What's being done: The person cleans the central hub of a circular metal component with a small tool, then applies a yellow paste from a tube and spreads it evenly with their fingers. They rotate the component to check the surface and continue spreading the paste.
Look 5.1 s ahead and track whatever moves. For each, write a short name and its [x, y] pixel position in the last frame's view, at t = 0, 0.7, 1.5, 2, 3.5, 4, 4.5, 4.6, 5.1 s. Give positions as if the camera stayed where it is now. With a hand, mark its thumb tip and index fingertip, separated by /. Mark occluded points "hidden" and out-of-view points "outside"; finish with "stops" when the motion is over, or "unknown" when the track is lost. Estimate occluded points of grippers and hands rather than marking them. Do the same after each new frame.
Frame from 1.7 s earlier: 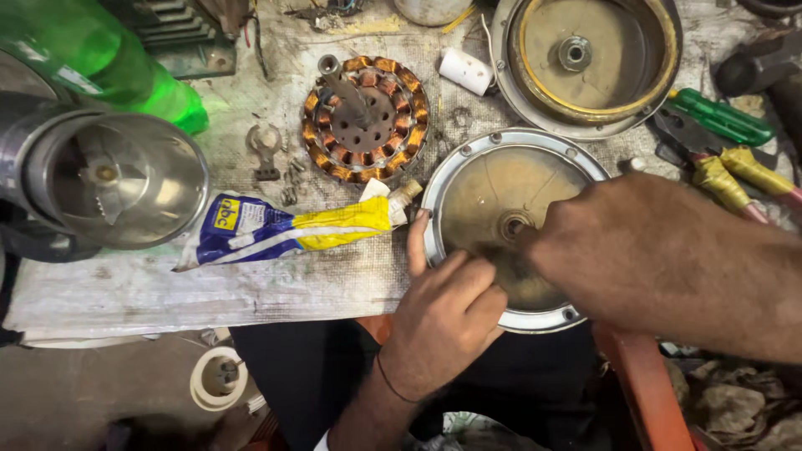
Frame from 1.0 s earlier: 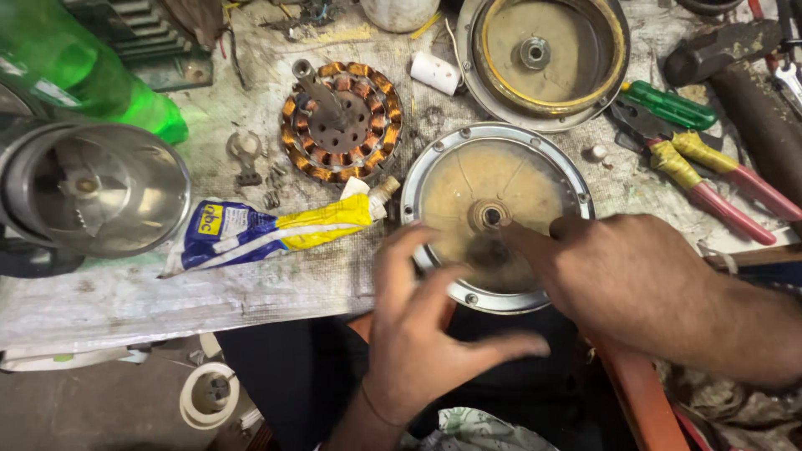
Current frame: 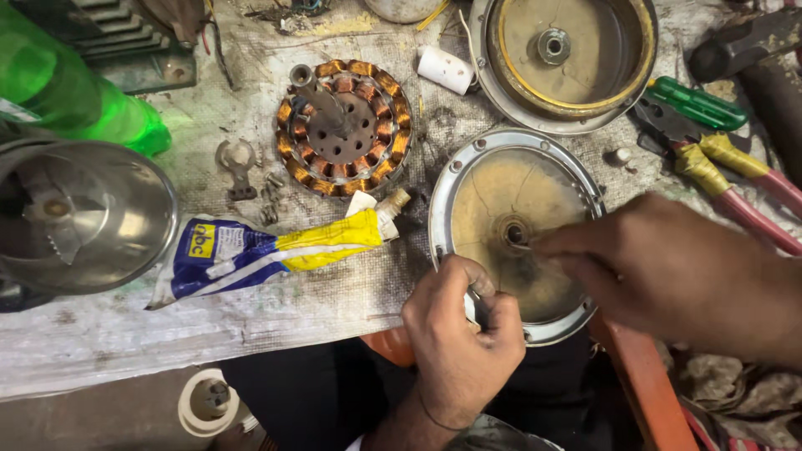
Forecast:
small amber-handled screwdriver: [526, 247] [520, 248] [521, 239] [523, 252] [519, 250] [539, 223] [517, 246] [520, 245] [529, 233]
right hand: [584, 276]/[562, 261] [608, 299]/[545, 252] [571, 262]/[544, 239] [576, 292]/[539, 252] [570, 291]/[537, 252] [545, 239]/[532, 245] [593, 261]/[567, 239] [598, 257]/[577, 237] [553, 291]/[562, 288]

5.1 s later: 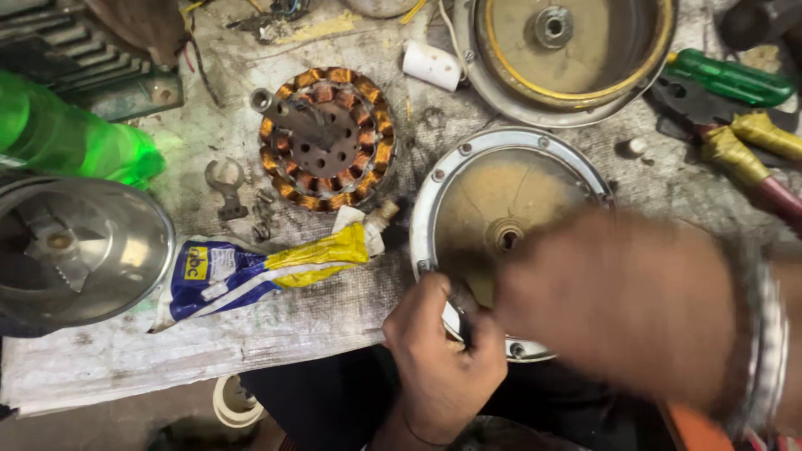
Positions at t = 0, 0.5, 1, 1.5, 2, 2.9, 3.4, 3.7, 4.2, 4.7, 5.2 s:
round silver-rimmed fan motor cover: [510, 239] [512, 242] [512, 243] [515, 255] [516, 245] [495, 242] [487, 234] [482, 233] [491, 236] [496, 241] [495, 242]
small amber-handled screwdriver: [530, 239] [540, 225] [537, 220] [553, 228] [613, 168] [549, 211] [539, 235] [535, 230] [519, 235] [512, 241] [511, 247]
left hand: [470, 304]/[461, 298] [469, 299]/[461, 294] [465, 302]/[458, 294] [504, 370]/[465, 296] [470, 328]/[401, 237] [436, 252]/[414, 237] [422, 250]/[415, 228] [422, 253]/[413, 233] [432, 256]/[423, 241] [444, 256]/[432, 252] [434, 256]/[426, 258]
right hand: [553, 304]/[565, 301] [542, 252]/[556, 248] [548, 242]/[550, 243] [579, 281]/[570, 226] [595, 212]/[606, 144] [570, 255]/[557, 197] [586, 276]/[559, 229] [581, 267]/[548, 220] [571, 273]/[532, 226] [557, 281]/[523, 234] [568, 281]/[534, 242]

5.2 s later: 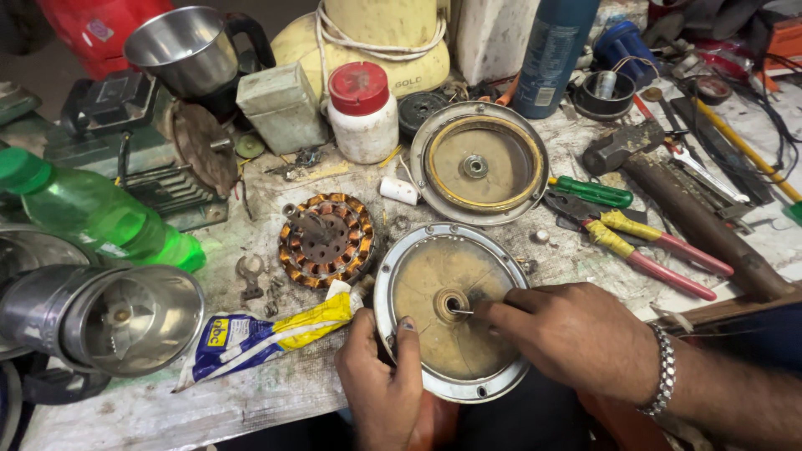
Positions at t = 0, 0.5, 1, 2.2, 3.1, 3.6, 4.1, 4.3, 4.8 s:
left hand: [408, 323]/[402, 326] [405, 326]/[399, 322] [409, 321]/[402, 324] [417, 342]/[406, 332] stops
right hand: [514, 339]/[483, 308] [522, 345]/[494, 315] [524, 344]/[494, 315] [545, 370]/[496, 331] [537, 370]/[491, 331] [515, 354]/[474, 328] [502, 326]/[488, 326] [473, 329]/[448, 314] [473, 333]/[447, 328]

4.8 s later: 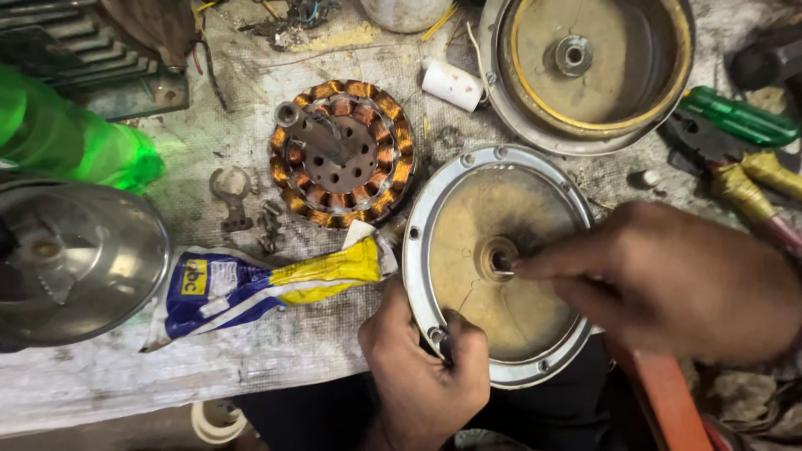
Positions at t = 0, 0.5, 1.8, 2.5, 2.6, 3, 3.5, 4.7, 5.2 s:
small amber-handled screwdriver: [509, 273] [510, 269] [518, 280] [523, 261] [522, 263] [510, 282] [520, 269] [520, 263] [514, 258]
left hand: [461, 316]/[448, 284] [452, 312]/[441, 285] [459, 315]/[443, 300] [461, 311]/[444, 289] [460, 310]/[446, 293] [469, 318]/[451, 294] [465, 315]/[447, 293] [454, 315]/[440, 289] [457, 305]/[440, 284]
right hand: [536, 302]/[497, 285] [558, 275]/[517, 269] [549, 343]/[543, 285] [567, 271]/[536, 266] [561, 280]/[536, 272] [554, 330]/[533, 284] [578, 298]/[535, 276] [546, 278]/[550, 258] [543, 272]/[542, 246]

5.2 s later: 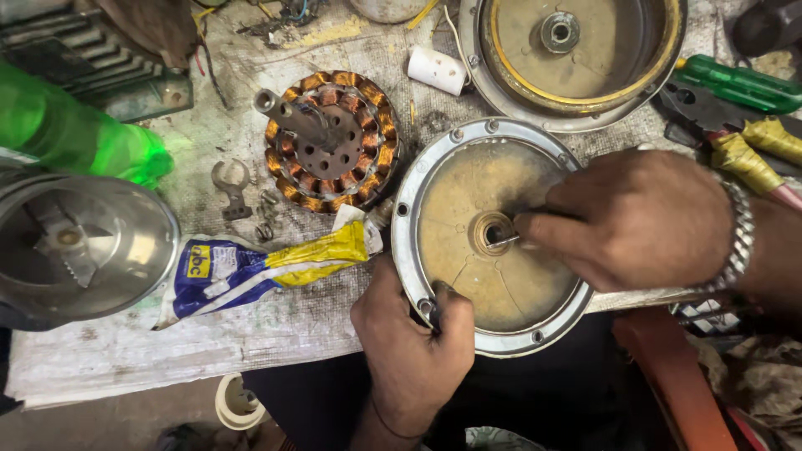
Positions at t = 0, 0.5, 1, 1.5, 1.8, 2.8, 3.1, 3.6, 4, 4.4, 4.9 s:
round silver-rimmed fan motor cover: [493, 236] [495, 235] [497, 235] [504, 231] [506, 230] [504, 247] stops
small amber-handled screwdriver: [510, 241] [510, 235] [507, 233] [592, 147] [658, 81] [680, 91] hidden hidden hidden [746, 126] [746, 126]
blue and yellow grease tube: [268, 264] [268, 264] [268, 264] [268, 264] [268, 264] [268, 264] [268, 264] [289, 258] [307, 253] [371, 265] [379, 269]
left hand: [445, 284]/[430, 264] [444, 280]/[430, 267] [440, 272]/[429, 260] [445, 267]/[430, 264] [461, 258]/[432, 261] [409, 321]/[353, 307] [362, 293]/[325, 228] [333, 277]/[303, 242] [366, 278]/[309, 217] [485, 294]/[418, 240] [489, 302]/[418, 263]
right hand: [540, 253]/[538, 227] [520, 246]/[541, 227] [527, 242]/[542, 223] [579, 138]/[581, 165] [672, 126]/[669, 40] [654, 161]/[675, 80] [664, 136]/[695, 63] [676, 133]/[692, 74] [656, 158]/[658, 97] [572, 225]/[530, 183] [551, 250]/[504, 208]

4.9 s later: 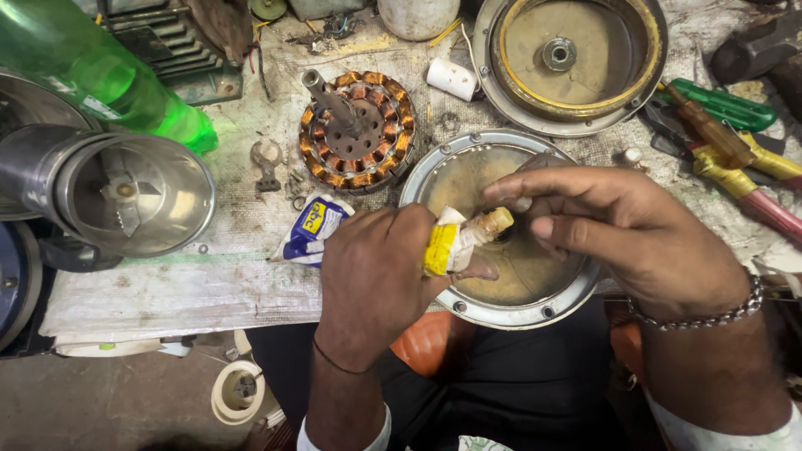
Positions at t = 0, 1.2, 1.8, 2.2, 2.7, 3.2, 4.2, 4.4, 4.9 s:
blue and yellow grease tube: [388, 241] [384, 253] [379, 253] [369, 256] [290, 257] [269, 259] [259, 269] stops
left hand: [485, 278]/[424, 237] [472, 270]/[418, 254] [444, 267]/[414, 251] [442, 259]/[405, 248] [361, 259]/[316, 252] [324, 264]/[309, 220] [431, 227]/[404, 194] [432, 226]/[403, 192] [430, 221]/[407, 191]
right hand: [543, 232]/[503, 194] [560, 231]/[498, 215] [555, 236]/[496, 207] [548, 255]/[499, 205] [528, 284]/[499, 179] [568, 335]/[527, 192] [557, 246]/[489, 208] [557, 246]/[493, 207] [543, 267]/[502, 224]

